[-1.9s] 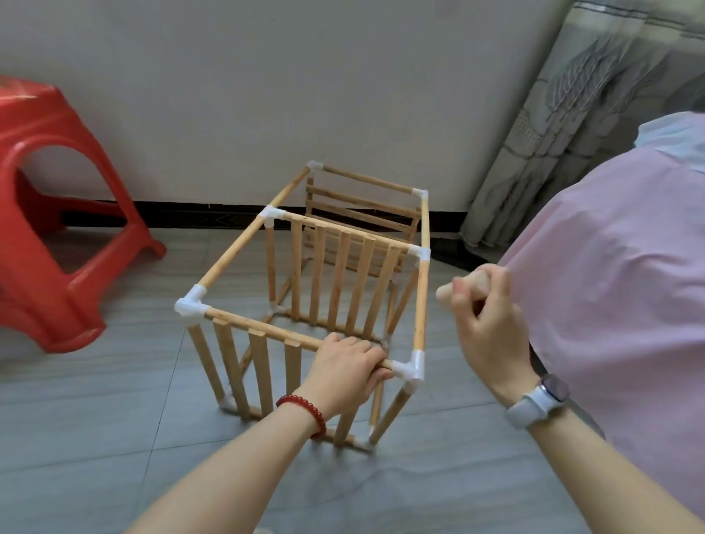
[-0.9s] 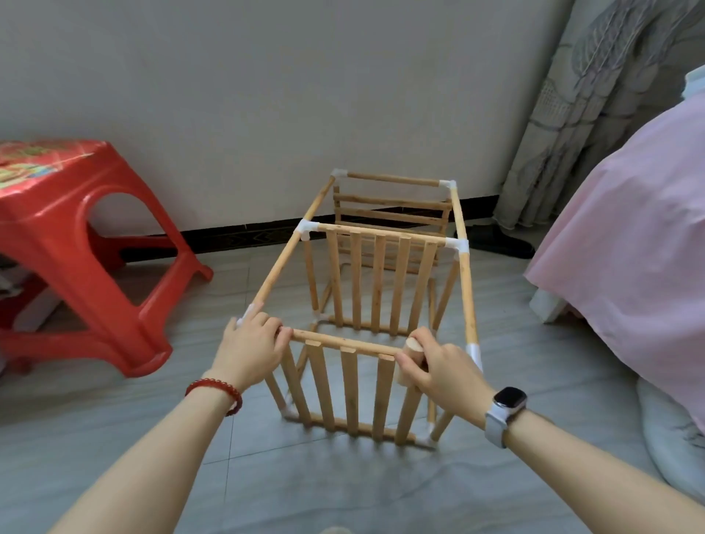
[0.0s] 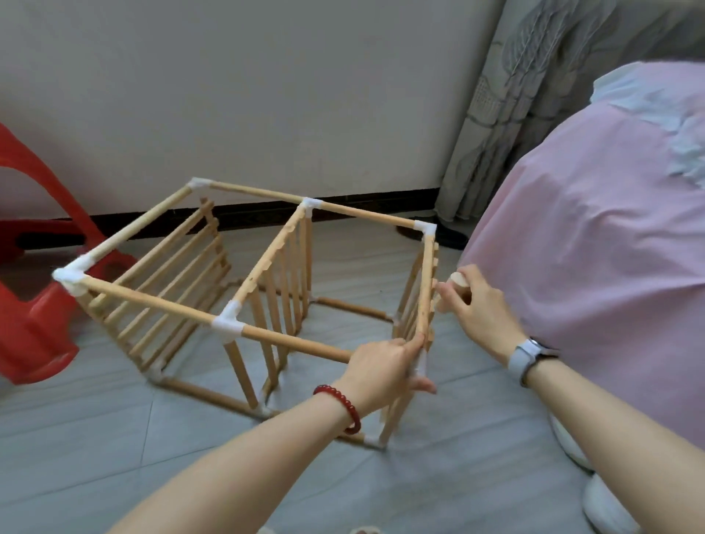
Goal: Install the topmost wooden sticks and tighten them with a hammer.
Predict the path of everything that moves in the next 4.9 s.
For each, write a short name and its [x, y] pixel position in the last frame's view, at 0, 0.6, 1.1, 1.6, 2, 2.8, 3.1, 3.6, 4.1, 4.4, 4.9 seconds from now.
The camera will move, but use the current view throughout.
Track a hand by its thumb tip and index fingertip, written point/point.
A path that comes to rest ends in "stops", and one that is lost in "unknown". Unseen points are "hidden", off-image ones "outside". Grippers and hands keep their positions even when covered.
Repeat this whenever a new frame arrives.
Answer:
three-tier slatted wooden shelf: [275, 292] [298, 293] [291, 295] [289, 297] [303, 300] [313, 298] [310, 294] [303, 294] [296, 291] [290, 293] [289, 298]
small wooden mallet: [457, 287] [493, 246] [483, 308] [364, 325] [343, 268] [357, 275] [354, 305] [83, 260] [137, 348] [126, 361] [80, 325]
left hand: [433, 386]/[424, 333] [388, 344]/[382, 339] [390, 340]/[386, 331] [254, 340]/[250, 314] [260, 352]/[249, 349] [312, 359]/[300, 358] [275, 362]/[276, 344] [173, 397]/[146, 326] [175, 404]/[180, 402] [173, 405]/[167, 418] [173, 405]/[166, 415]
right hand: [438, 282]/[452, 285] [480, 230]/[499, 232] [473, 292]/[487, 299] [344, 322]/[368, 319] [326, 266]/[340, 258] [337, 272]/[352, 259] [338, 310]/[346, 296] [48, 284]/[70, 255] [115, 359]/[131, 334] [98, 368]/[110, 338] [56, 337]/[73, 309]

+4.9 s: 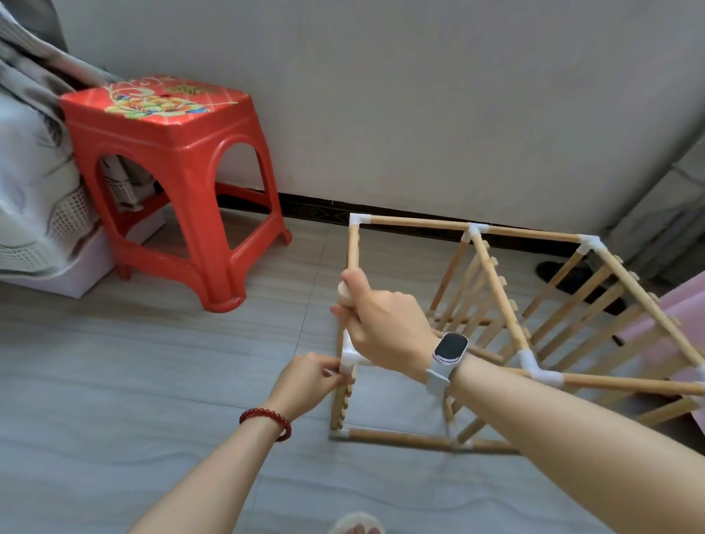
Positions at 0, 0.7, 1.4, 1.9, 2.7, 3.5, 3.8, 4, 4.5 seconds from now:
three-tier slatted wooden shelf: [485, 319] [484, 313] [442, 307] [425, 292] [507, 307] [501, 307] [439, 281] [395, 261] [431, 275]
small wooden mallet: [346, 292] [464, 350] [507, 329] [515, 298] outside outside outside [670, 255] outside
left hand: [353, 377]/[354, 384] [361, 338]/[364, 343] [300, 264]/[304, 282] [319, 174]/[321, 174] [577, 185]/[545, 180] [445, 146]/[438, 164] [409, 75]/[416, 105] [467, 31]/[439, 83] [702, 324]/[660, 315]
right hand: [331, 296]/[342, 277] [452, 350]/[464, 339] [493, 315]/[499, 317] [506, 279]/[516, 288] outside outside outside [677, 240]/[682, 247] outside

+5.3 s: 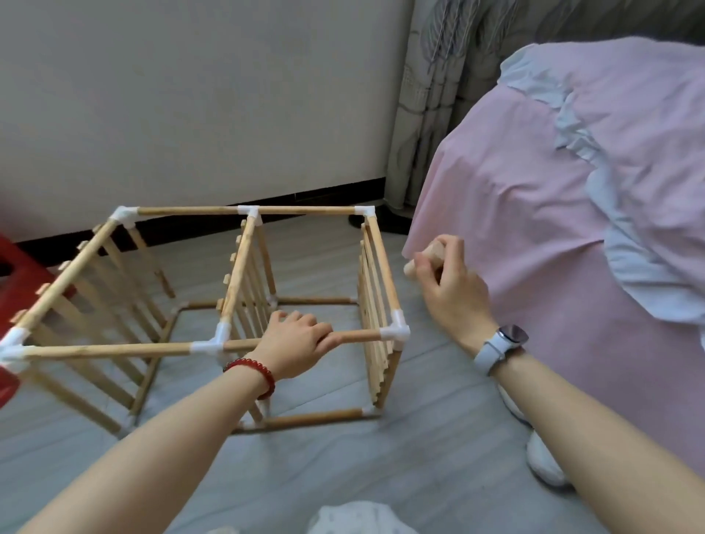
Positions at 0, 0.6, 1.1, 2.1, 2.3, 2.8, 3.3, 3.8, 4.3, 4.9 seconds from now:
three-tier slatted wooden shelf: [248, 303] [251, 302] [250, 311] [258, 300] [258, 300] [258, 300] [231, 278] [242, 263] [266, 280] [260, 270]
small wooden mallet: [427, 260] [395, 296] [199, 263] outside outside [83, 227] [91, 195] [151, 152] [258, 125] [362, 154]
left hand: [339, 333]/[328, 338] [336, 335]/[325, 338] [128, 341]/[132, 347] [19, 427]/[28, 401] outside [20, 267]/[28, 256] [102, 247]/[99, 237] [102, 247]/[94, 235] [220, 225]/[214, 203] [305, 227]/[297, 196]
right hand: [417, 249]/[433, 245] [385, 299]/[394, 296] [166, 271]/[188, 253] outside outside [70, 232]/[76, 223] [86, 197]/[99, 190] [140, 153]/[154, 147] [249, 134]/[254, 131] [357, 148]/[370, 147]

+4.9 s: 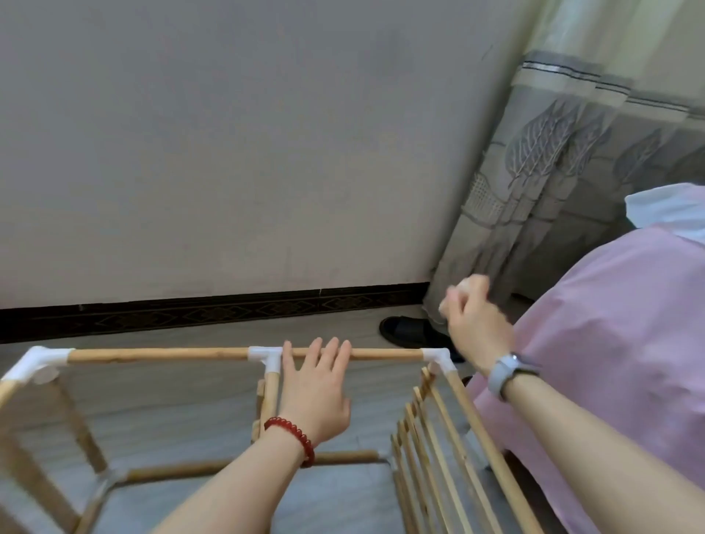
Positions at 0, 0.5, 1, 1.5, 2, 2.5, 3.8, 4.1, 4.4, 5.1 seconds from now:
three-tier slatted wooden shelf: [264, 424] [264, 473] outside outside hidden outside outside hidden hidden outside
small wooden mallet: [457, 295] [416, 322] outside outside hidden hidden hidden hidden hidden hidden
left hand: [350, 385]/[345, 333] [298, 383]/[307, 352] outside outside unknown
right hand: [453, 286]/[469, 286] [407, 329]/[423, 319] outside outside unknown

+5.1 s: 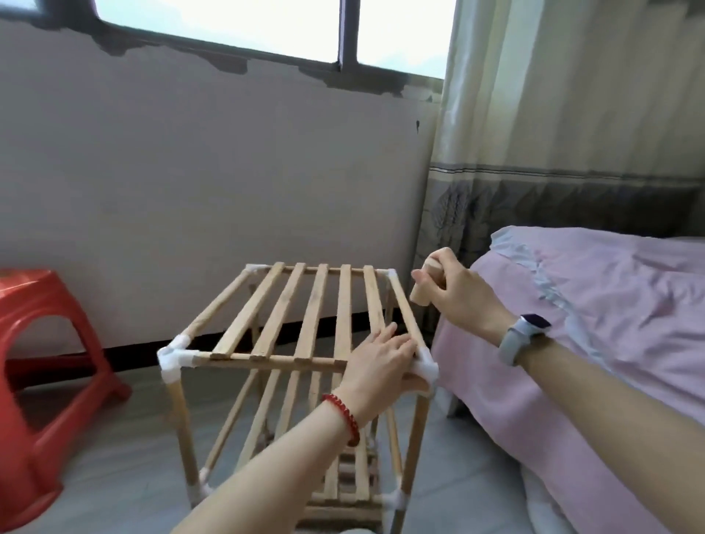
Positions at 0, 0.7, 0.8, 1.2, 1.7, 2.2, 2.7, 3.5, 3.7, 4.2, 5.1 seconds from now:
three-tier slatted wooden shelf: [314, 407] [314, 386] [313, 384] [315, 410] [306, 410] [282, 392] [310, 391] [311, 391] [310, 403] [292, 393] [296, 377]
small wooden mallet: [427, 281] [441, 329] [454, 282] [426, 325] [374, 332] [416, 302] [439, 317] [410, 314] [353, 351] [383, 315] [438, 247]
left hand: [424, 378]/[416, 346] [401, 365]/[390, 323] [399, 363]/[390, 323] [357, 352]/[359, 311] [243, 370]/[239, 358] [384, 375]/[379, 361] [382, 359]/[382, 318] [357, 354]/[355, 311] [253, 359]/[250, 321] [298, 389]/[315, 353] [375, 361]/[357, 305]
right hand: [412, 269]/[425, 272] [428, 333]/[440, 333] [442, 267]/[455, 271] [408, 318]/[416, 320] [355, 333]/[365, 330] [405, 291]/[414, 294] [419, 322]/[434, 326] [397, 307]/[405, 307] [335, 349]/[343, 347] [370, 310]/[382, 313] [418, 246]/[433, 235]

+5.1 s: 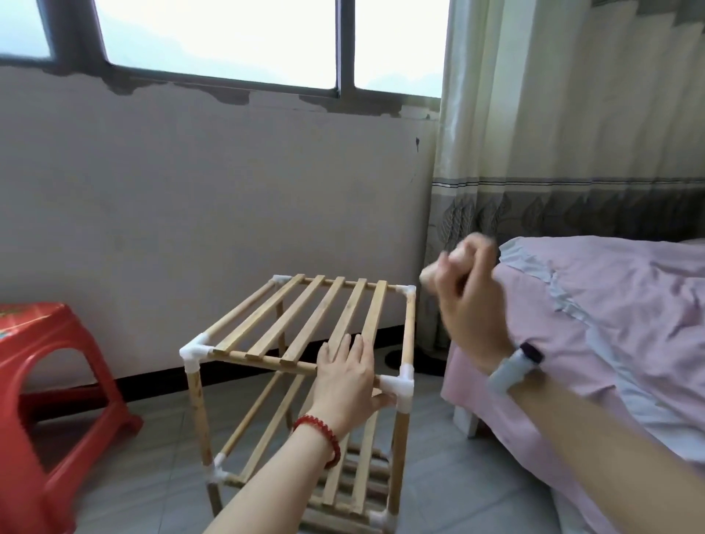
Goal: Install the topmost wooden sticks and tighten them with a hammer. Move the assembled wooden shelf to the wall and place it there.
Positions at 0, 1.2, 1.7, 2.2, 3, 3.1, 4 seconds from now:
three-tier slatted wooden shelf: [308, 407] [334, 412] [334, 412] [334, 412] [379, 436] [389, 434] [365, 357]
small wooden mallet: [449, 268] [171, 386] outside outside outside stops
left hand: [390, 386]/[369, 329] [59, 424]/[74, 398] outside outside outside outside [265, 522]/[265, 524]
right hand: [428, 267]/[443, 255] [132, 397]/[165, 368] outside outside outside outside outside/[319, 524]

